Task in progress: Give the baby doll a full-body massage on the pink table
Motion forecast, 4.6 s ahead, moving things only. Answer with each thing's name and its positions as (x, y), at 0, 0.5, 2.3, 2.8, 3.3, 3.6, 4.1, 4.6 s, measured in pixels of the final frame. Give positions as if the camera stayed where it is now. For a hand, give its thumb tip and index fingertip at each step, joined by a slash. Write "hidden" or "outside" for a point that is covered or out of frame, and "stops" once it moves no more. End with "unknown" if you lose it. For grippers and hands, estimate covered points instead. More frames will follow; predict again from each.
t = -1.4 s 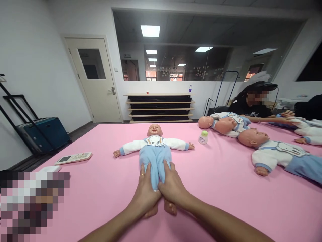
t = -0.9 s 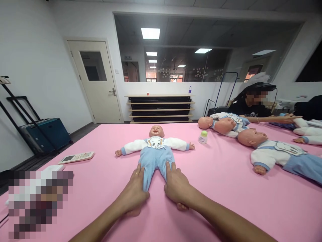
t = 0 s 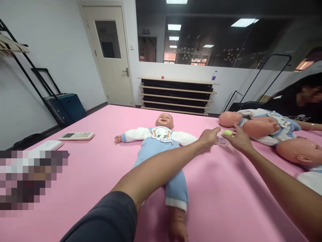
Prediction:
left hand: (221, 127)/(221, 136) (201, 120)/(206, 126) unknown

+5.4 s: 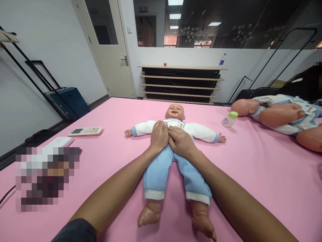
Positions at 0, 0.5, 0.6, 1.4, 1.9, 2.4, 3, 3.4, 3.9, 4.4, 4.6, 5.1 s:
left hand: (166, 123)/(167, 122) (179, 134)/(180, 125) (179, 135)/(181, 125) (171, 125)/(175, 124) (168, 128)/(168, 134) (171, 129)/(170, 135) (173, 130)/(174, 133) (177, 135)/(182, 134) (169, 129)/(172, 127) (170, 128)/(170, 133) (170, 129)/(172, 131) (174, 131)/(176, 128)
right hand: (170, 137)/(164, 133) (170, 135)/(168, 124) (172, 133)/(171, 123) (182, 130)/(178, 126) (174, 137)/(169, 135) (175, 132)/(172, 128) (182, 131)/(183, 132) (183, 131)/(181, 131) (181, 131)/(178, 130) (172, 135)/(169, 135) (172, 133)/(168, 130) (180, 130)/(181, 130)

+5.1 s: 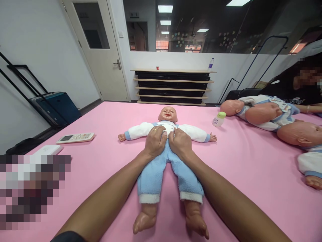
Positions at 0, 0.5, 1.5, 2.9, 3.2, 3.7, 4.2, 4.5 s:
left hand: (166, 133)/(168, 130) (169, 134)/(174, 131) (162, 132)/(164, 132) (160, 132)/(164, 129) (158, 131)/(162, 130) (164, 133)/(167, 130) (167, 136)/(171, 133) (168, 136)/(173, 131)
right hand: (172, 131)/(173, 132) (173, 133)/(169, 126) (162, 138)/(157, 135) (175, 130)/(175, 123) (167, 138)/(163, 137) (165, 135)/(162, 128) (177, 132)/(176, 130) (177, 132)/(175, 124)

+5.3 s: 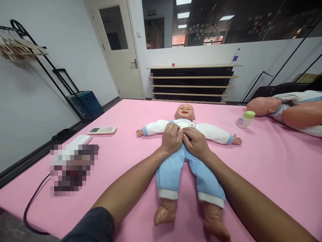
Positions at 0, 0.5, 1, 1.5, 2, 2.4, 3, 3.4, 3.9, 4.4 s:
left hand: (181, 129)/(181, 132) (186, 133)/(188, 130) (184, 131)/(187, 127) (176, 129)/(180, 122) (183, 134)/(190, 130) (184, 132)/(189, 129) (179, 129)/(181, 120) (184, 133)/(189, 127) (185, 132)/(188, 127) (176, 129)/(176, 119)
right hand: (184, 135)/(180, 135) (190, 131)/(188, 127) (194, 130)/(191, 123) (186, 133)/(182, 130) (191, 130)/(189, 128) (193, 129)/(192, 124) (184, 135)/(180, 129) (191, 130)/(188, 126) (194, 130)/(192, 122) (186, 135)/(180, 131)

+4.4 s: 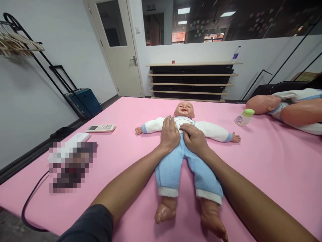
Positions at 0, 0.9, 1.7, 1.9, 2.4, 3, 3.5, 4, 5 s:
left hand: (175, 127)/(175, 117) (182, 129)/(187, 126) (178, 128)/(183, 121) (181, 130)/(186, 123) (183, 130)/(188, 125) (177, 127)/(179, 121) (147, 119)/(147, 116) (119, 126)/(114, 124) (181, 133)/(185, 126)
right hand: (185, 132)/(179, 129) (193, 128)/(190, 124) (184, 131)/(179, 126) (186, 129)/(182, 123) (191, 128)/(188, 123) (185, 132)/(180, 129) (188, 130)/(185, 124) (187, 130)/(185, 126) (186, 132)/(181, 128)

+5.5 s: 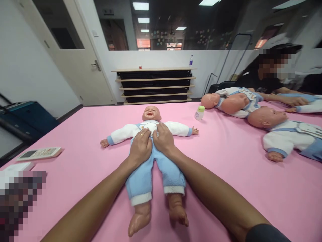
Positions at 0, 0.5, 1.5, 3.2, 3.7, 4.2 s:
left hand: (150, 139)/(154, 132) (149, 138)/(150, 129) (148, 134)/(152, 128) (113, 138)/(112, 131) unknown
right hand: (155, 131)/(155, 125) (153, 133)/(148, 131) (154, 134)/(148, 129) (188, 124)/(190, 123) (190, 122)/(195, 120) (179, 120)/(193, 115)

